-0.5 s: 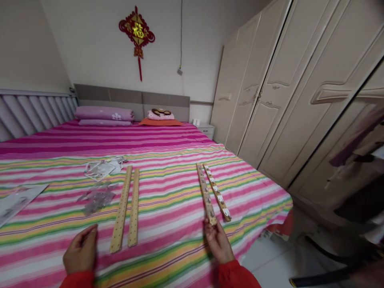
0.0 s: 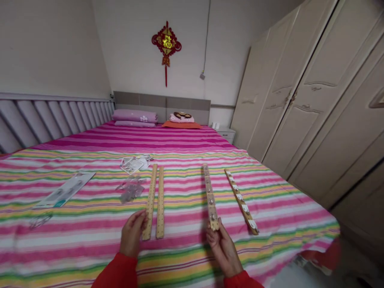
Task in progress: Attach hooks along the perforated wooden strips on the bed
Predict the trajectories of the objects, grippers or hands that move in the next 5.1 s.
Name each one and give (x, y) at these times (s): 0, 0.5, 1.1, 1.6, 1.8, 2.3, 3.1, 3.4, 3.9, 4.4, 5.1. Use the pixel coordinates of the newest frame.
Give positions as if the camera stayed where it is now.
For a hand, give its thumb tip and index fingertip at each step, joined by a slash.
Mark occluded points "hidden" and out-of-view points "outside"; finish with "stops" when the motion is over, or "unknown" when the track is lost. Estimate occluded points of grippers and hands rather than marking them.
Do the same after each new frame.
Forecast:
perforated wooden strip with pointed end: (209, 196) (152, 189) (147, 194) (147, 193) (150, 192) (148, 201) (163, 201) (169, 202) stops
left hand: (145, 213)/(144, 210) (157, 202)/(153, 196) (136, 185)/(138, 191) (140, 185)/(143, 187) (138, 183)/(141, 188) (138, 180)/(141, 182) (130, 178)/(133, 178) (135, 187)/(139, 179) (161, 218)/(163, 206) (165, 224)/(169, 212) (166, 223)/(167, 211)
right hand: (216, 218)/(214, 222) (155, 210)/(151, 212) (147, 209)/(147, 215) (145, 212)/(144, 217) (148, 210)/(148, 211) (148, 223)/(147, 220) unknown

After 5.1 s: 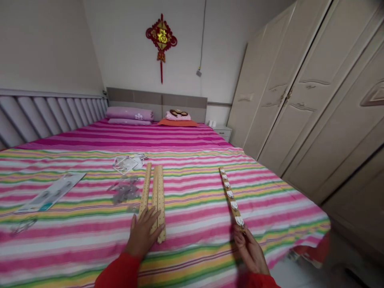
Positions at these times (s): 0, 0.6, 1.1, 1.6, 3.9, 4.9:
darker perforated wooden strip: (231, 198) (155, 191) (134, 197) (134, 206) (154, 215) (171, 203)
left hand: (159, 224)/(161, 212) (157, 209)/(151, 198) unknown
right hand: (241, 224)/(241, 225) (156, 210)/(154, 204) (132, 214)/(135, 209) (129, 226)/(134, 217) (167, 243)/(164, 234) (176, 229)/(176, 222)

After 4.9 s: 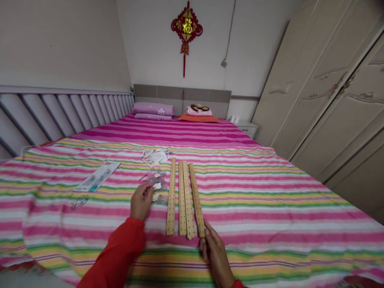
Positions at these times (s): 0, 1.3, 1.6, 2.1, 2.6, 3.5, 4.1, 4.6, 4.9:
left hand: (155, 188)/(156, 186) (165, 212)/(166, 208) (182, 232)/(186, 220) (181, 232)/(185, 221) (184, 230)/(187, 219) (189, 233)/(189, 216) (188, 233)/(189, 215) (160, 212)/(160, 206) (153, 206)/(149, 201)

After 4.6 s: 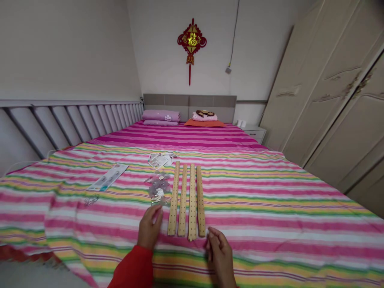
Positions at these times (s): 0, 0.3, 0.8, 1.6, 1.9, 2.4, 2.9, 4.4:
left hand: (162, 212)/(162, 207) (156, 206)/(153, 202) (178, 239)/(173, 246) (167, 204)/(173, 230) (165, 205)/(170, 230) (156, 206)/(154, 205) (156, 201)/(153, 203) (175, 214)/(170, 218)
right hand: (210, 231)/(208, 228) (207, 229)/(205, 227) (212, 246)/(207, 249) (248, 210)/(241, 237) (240, 210)/(236, 239) (218, 217)/(220, 246) (195, 233)/(203, 248) (187, 211)/(186, 208)

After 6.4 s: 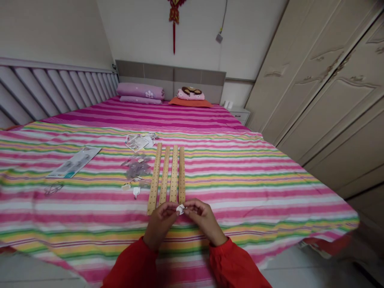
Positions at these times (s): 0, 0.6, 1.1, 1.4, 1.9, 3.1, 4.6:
white adhesive hook: (181, 210) (182, 216) (184, 227) (182, 214) (184, 197) stops
left hand: (181, 212)/(178, 207) (185, 218)/(181, 213) (185, 221)/(181, 212) (181, 207)/(179, 204) (173, 209)/(176, 205) (180, 211)/(179, 199) (181, 198)/(182, 194)
right hand: (185, 211)/(185, 206) (183, 220)/(181, 217) (182, 221)/(183, 220) (183, 206)/(184, 207) (186, 191)/(187, 193) (187, 191)/(188, 193) (186, 199)/(187, 200)

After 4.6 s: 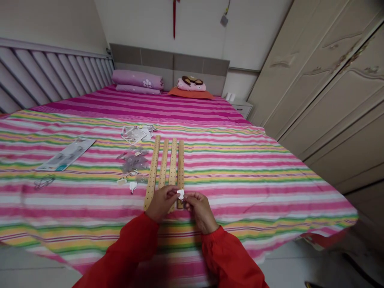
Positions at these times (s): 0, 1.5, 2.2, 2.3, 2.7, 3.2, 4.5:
white adhesive hook: (133, 186) (133, 186) (133, 186) (133, 186) (133, 186) (128, 187) (182, 180)
left hand: (180, 194)/(181, 189) (178, 202)/(180, 190) (180, 203)/(184, 193) (180, 204)/(184, 193) (158, 195)/(161, 187) (131, 193)/(127, 196) (181, 184)/(178, 186)
right hand: (184, 195)/(185, 196) (185, 190)/(187, 194) (183, 191)/(188, 194) (182, 191)/(187, 194) (188, 185)/(190, 197) (188, 187)/(190, 197) (185, 179)/(187, 179)

